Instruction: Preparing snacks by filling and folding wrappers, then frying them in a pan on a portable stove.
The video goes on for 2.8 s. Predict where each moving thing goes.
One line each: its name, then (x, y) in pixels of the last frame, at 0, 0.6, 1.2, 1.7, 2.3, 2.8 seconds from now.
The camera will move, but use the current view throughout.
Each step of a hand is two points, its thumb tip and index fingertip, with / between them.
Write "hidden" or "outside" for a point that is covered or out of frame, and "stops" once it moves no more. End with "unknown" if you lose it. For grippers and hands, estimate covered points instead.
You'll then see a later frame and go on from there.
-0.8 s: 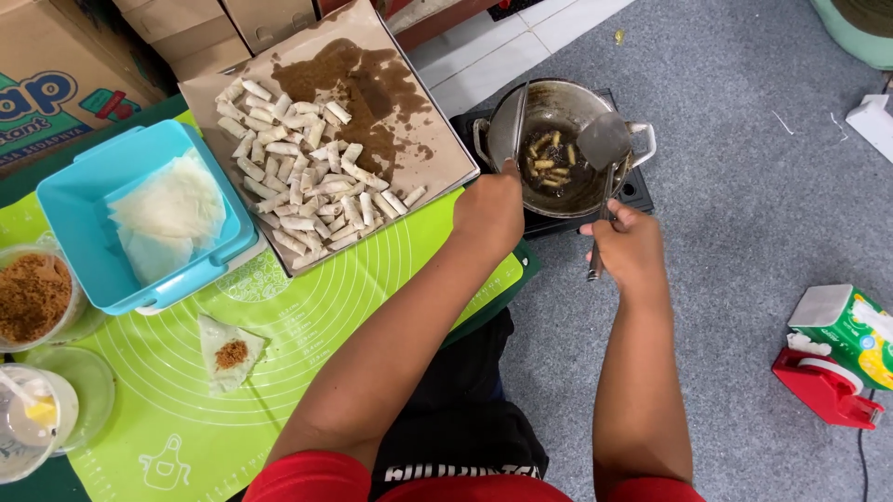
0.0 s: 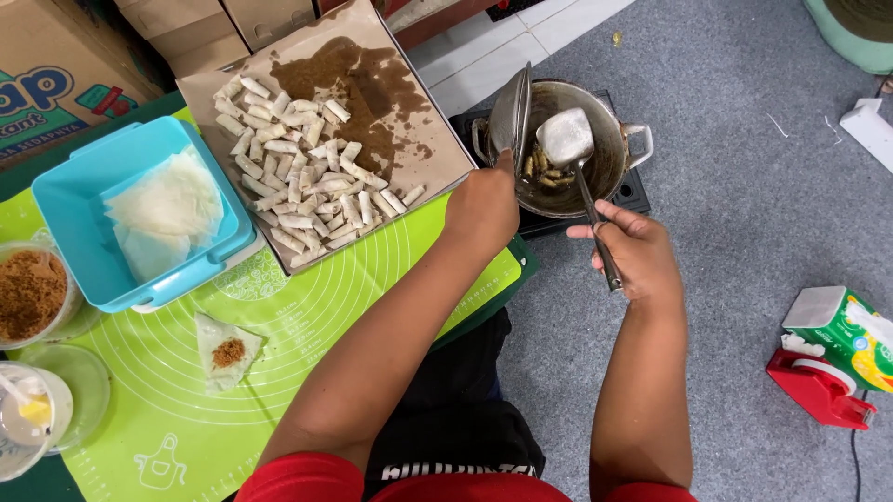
metal spatula: (579, 174) (582, 183) (581, 169) (589, 141) (544, 119) (410, 155)
round metal mesh strainer: (512, 119) (512, 139) (518, 125) (523, 101) (473, 72) (352, 80)
left hand: (497, 200)/(501, 157) (499, 210)/(504, 175) (500, 199)/(505, 163) (502, 199)/(507, 153) (462, 201)/(447, 152) (402, 200)/(366, 161)
right hand: (599, 229)/(600, 204) (592, 240)/(594, 213) (592, 237)/(597, 203) (586, 231)/(597, 190) (557, 234)/(564, 179) (459, 237)/(443, 194)

